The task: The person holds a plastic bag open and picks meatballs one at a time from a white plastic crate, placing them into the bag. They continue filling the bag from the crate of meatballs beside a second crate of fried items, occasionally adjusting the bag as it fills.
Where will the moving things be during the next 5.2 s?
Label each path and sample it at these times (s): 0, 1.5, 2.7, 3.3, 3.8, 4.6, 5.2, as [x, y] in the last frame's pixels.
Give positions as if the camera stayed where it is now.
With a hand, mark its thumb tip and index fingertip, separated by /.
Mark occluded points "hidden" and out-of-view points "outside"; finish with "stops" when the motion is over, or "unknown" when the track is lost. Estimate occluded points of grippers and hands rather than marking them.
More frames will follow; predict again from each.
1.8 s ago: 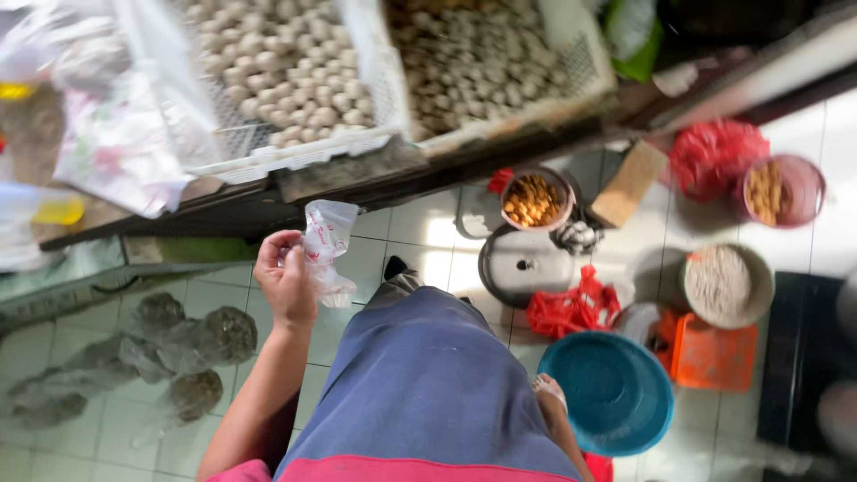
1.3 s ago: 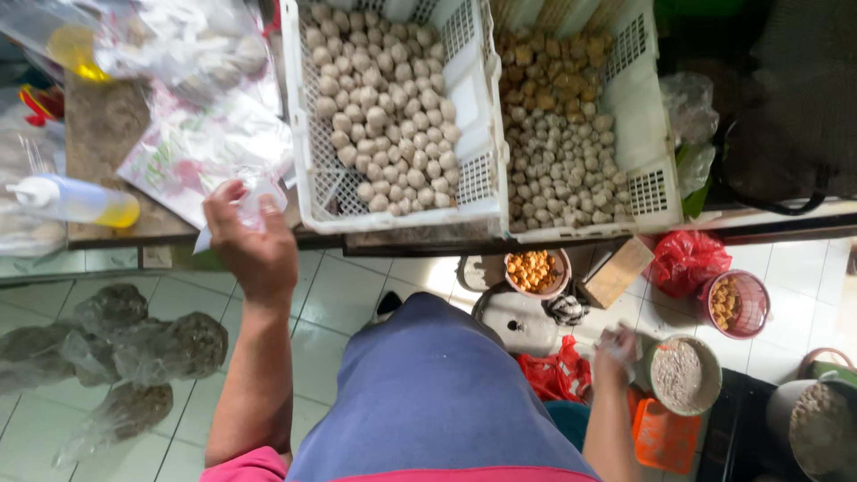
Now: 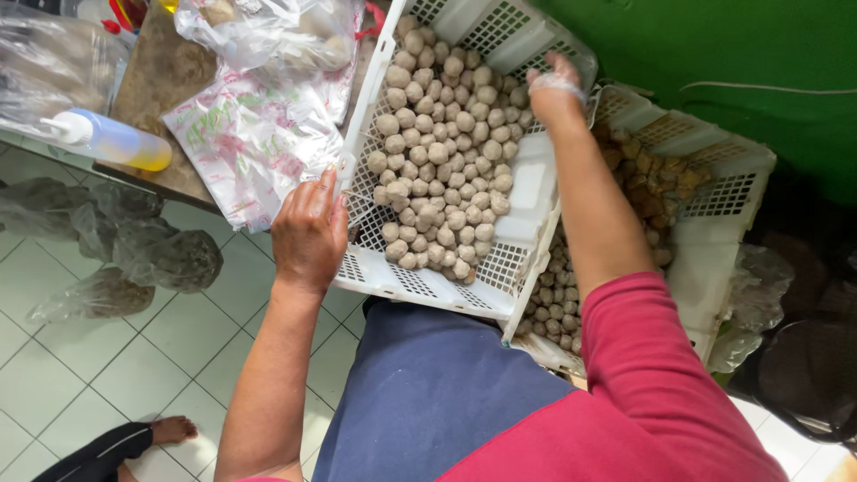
clear plastic bag with red print: [321, 167] [318, 172] [251, 175] [454, 309] [473, 324] [486, 307] [486, 352]
white crate of large meatballs: [453, 158] [437, 182] [432, 169] [450, 166] stops
left hand: [343, 201]/[332, 166] [346, 198]/[332, 173] [281, 208]/[264, 183] [449, 316]/[464, 261] [426, 324]/[441, 313] [410, 309]/[423, 297] [448, 405]/[448, 391]
right hand: [521, 59]/[544, 37] [631, 350]/[637, 349] [540, 290]/[543, 264] [490, 303]/[490, 281] [543, 309]/[543, 297] [572, 315]/[571, 309] [465, 406]/[465, 381]

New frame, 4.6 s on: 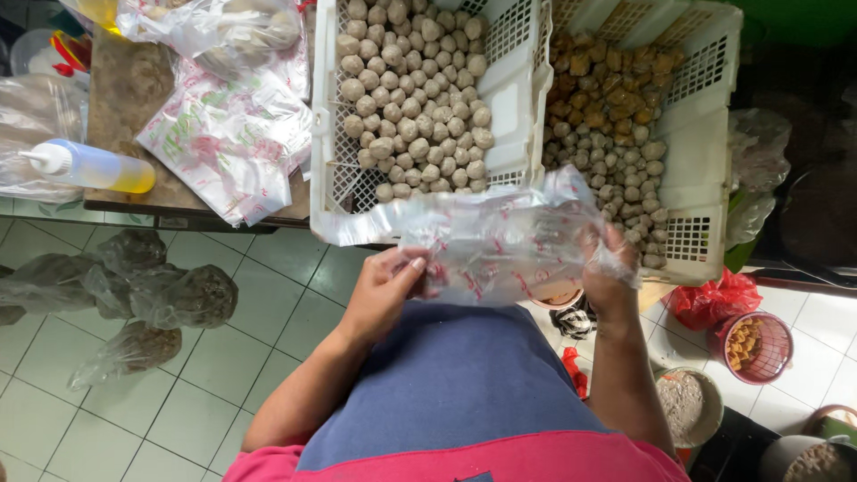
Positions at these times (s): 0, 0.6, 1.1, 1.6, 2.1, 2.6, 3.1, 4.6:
clear plastic bag with red print: [495, 244] [508, 288] [510, 316] [491, 237] [460, 198] [463, 193] [478, 193] [468, 192]
left hand: [422, 261]/[432, 250] [484, 345]/[481, 333] [459, 311]/[445, 317] [456, 258]/[466, 191] [432, 196]/[421, 183] [426, 180]/[422, 165] [449, 191]/[442, 184] [437, 204]/[432, 193]
right hand: [582, 230]/[580, 227] [501, 344]/[495, 322] [584, 300]/[561, 295] [578, 202]/[577, 189] [464, 192]/[468, 170] [537, 210]/[548, 183] [547, 258]/[537, 231] [563, 256]/[538, 228]

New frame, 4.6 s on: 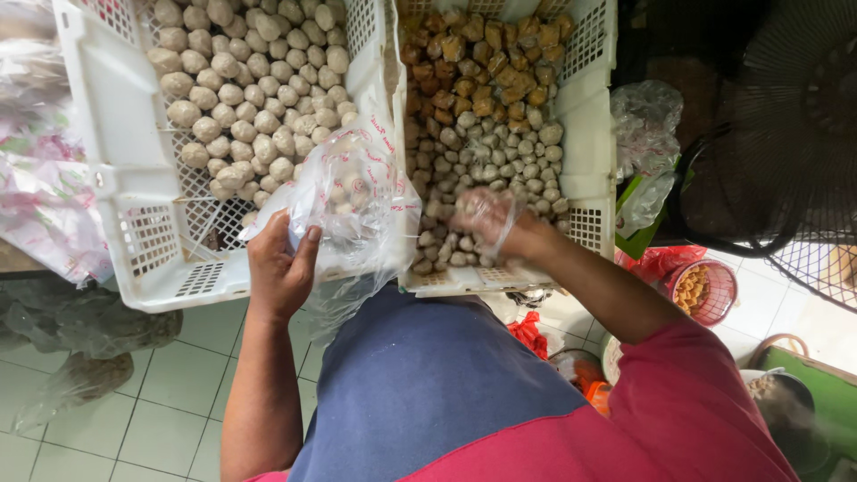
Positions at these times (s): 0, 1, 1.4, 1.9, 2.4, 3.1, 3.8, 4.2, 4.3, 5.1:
clear plastic bag with red print: [351, 208] [367, 211] [364, 209] [363, 205] [356, 206] [357, 186] [362, 177] [318, 184] [321, 206] [283, 153]
squeeze bottle of yellow oil: outside outside outside outside outside outside outside [219, 142] [330, 155] [484, 147]
small grey meatball: hidden hidden hidden [477, 192] [393, 211] hidden hidden hidden hidden hidden
left hand: [315, 227]/[309, 215] [342, 219]/[330, 214] [333, 217]/[326, 213] [326, 216]/[324, 201] [325, 216]/[321, 186] [376, 230]/[324, 183] outside [235, 167]/[195, 93] [308, 175]/[310, 104] [479, 155]/[492, 135]
right hand: [483, 247]/[457, 220] [479, 239]/[468, 194] [483, 199]/[478, 187] [475, 190]/[479, 186] [425, 227]/[410, 199] [410, 217]/[405, 159] [399, 230]/[399, 210] [360, 237]/[360, 233] [351, 239]/[355, 235] [331, 252]/[338, 253]

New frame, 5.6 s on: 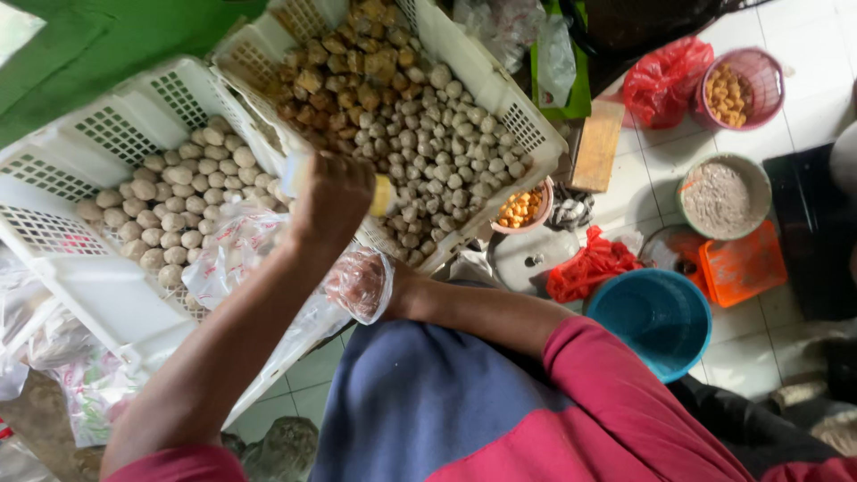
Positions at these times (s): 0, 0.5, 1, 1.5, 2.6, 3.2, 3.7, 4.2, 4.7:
clear plastic bag with red print: [248, 257] [256, 264] [266, 264] [309, 243] [281, 272] [297, 276] [309, 277] [297, 279] [303, 285]
squeeze bottle of yellow oil: [337, 186] [393, 150] [349, 158] [76, 475] hidden [109, 457] stops
left hand: [353, 185]/[347, 166] [405, 157]/[404, 135] [378, 190]/[320, 139] [87, 436]/outside [285, 292]/[203, 300] [290, 317]/[235, 297] [294, 302]/[277, 278] [315, 313]/[282, 280] [312, 330]/[273, 298]
right hand: [333, 301]/[335, 296] [348, 293]/[345, 290] [366, 273]/[356, 273] [385, 243]/[375, 244] [416, 217]/[418, 182] [414, 221]/[407, 193] [356, 170]/[334, 153] [426, 126]/[409, 110] [409, 88]/[385, 81]

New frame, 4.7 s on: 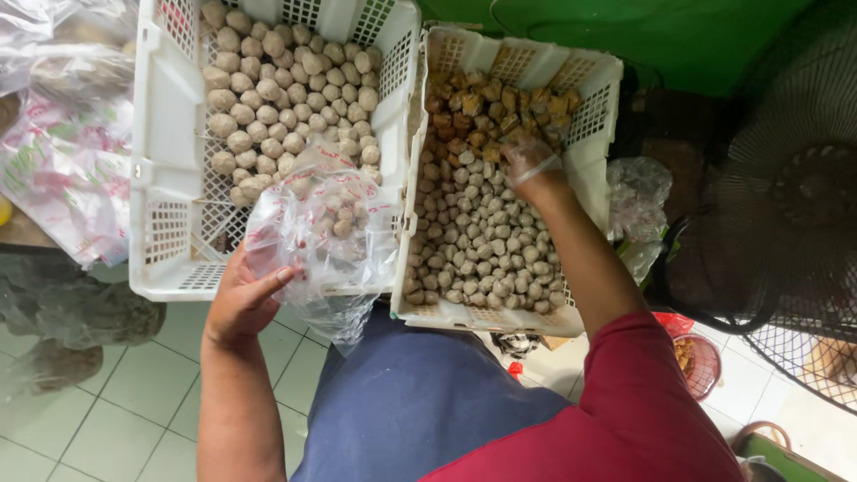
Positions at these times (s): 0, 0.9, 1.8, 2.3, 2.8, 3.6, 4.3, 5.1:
clear plastic bag with red print: [325, 238] [330, 234] [333, 236] [334, 229] [280, 240] [322, 222] [337, 238] [335, 234]
left hand: [290, 274]/[282, 218] [305, 267]/[295, 209] [316, 234]/[311, 195] [322, 239]/[294, 195] outside [287, 216]/[236, 177] [298, 236]/[304, 199] [286, 260]/[281, 229]
right hand: [513, 165]/[502, 143] [509, 201]/[506, 180] [434, 220]/[429, 217] [472, 242]/[470, 241] [491, 260]/[493, 254] [470, 221]/[466, 214] [419, 230]/[420, 226] [425, 246]/[426, 244]

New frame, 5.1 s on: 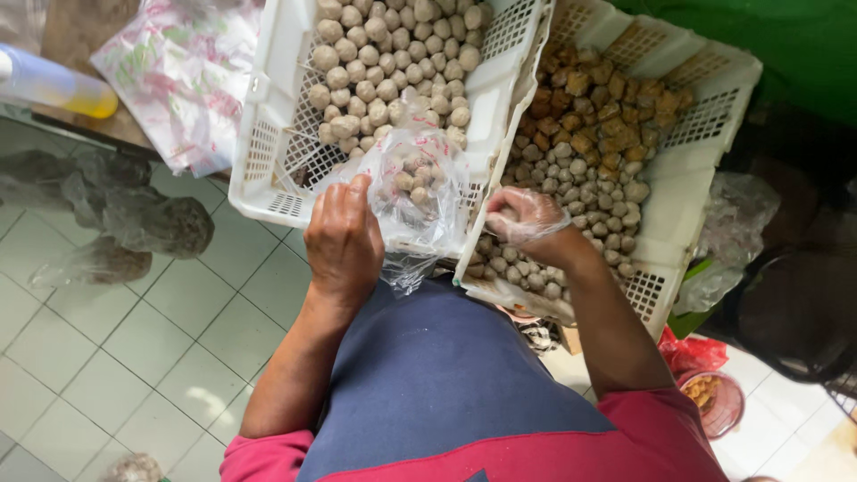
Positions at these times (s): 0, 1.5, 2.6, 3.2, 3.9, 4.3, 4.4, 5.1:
left hand: [361, 206]/[365, 174] [364, 202]/[362, 167] [355, 201]/[348, 167] [352, 201]/[347, 167] [358, 206]/[356, 173] [377, 204]/[374, 170] [378, 205]/[375, 170] [368, 208]/[364, 174]
right hand: [488, 222]/[488, 220] [535, 227]/[534, 216] [512, 223]/[511, 215] [525, 228]/[518, 216] [553, 221]/[543, 211] [549, 226]/[538, 204] [549, 228]/[536, 205] [513, 197]/[510, 168]

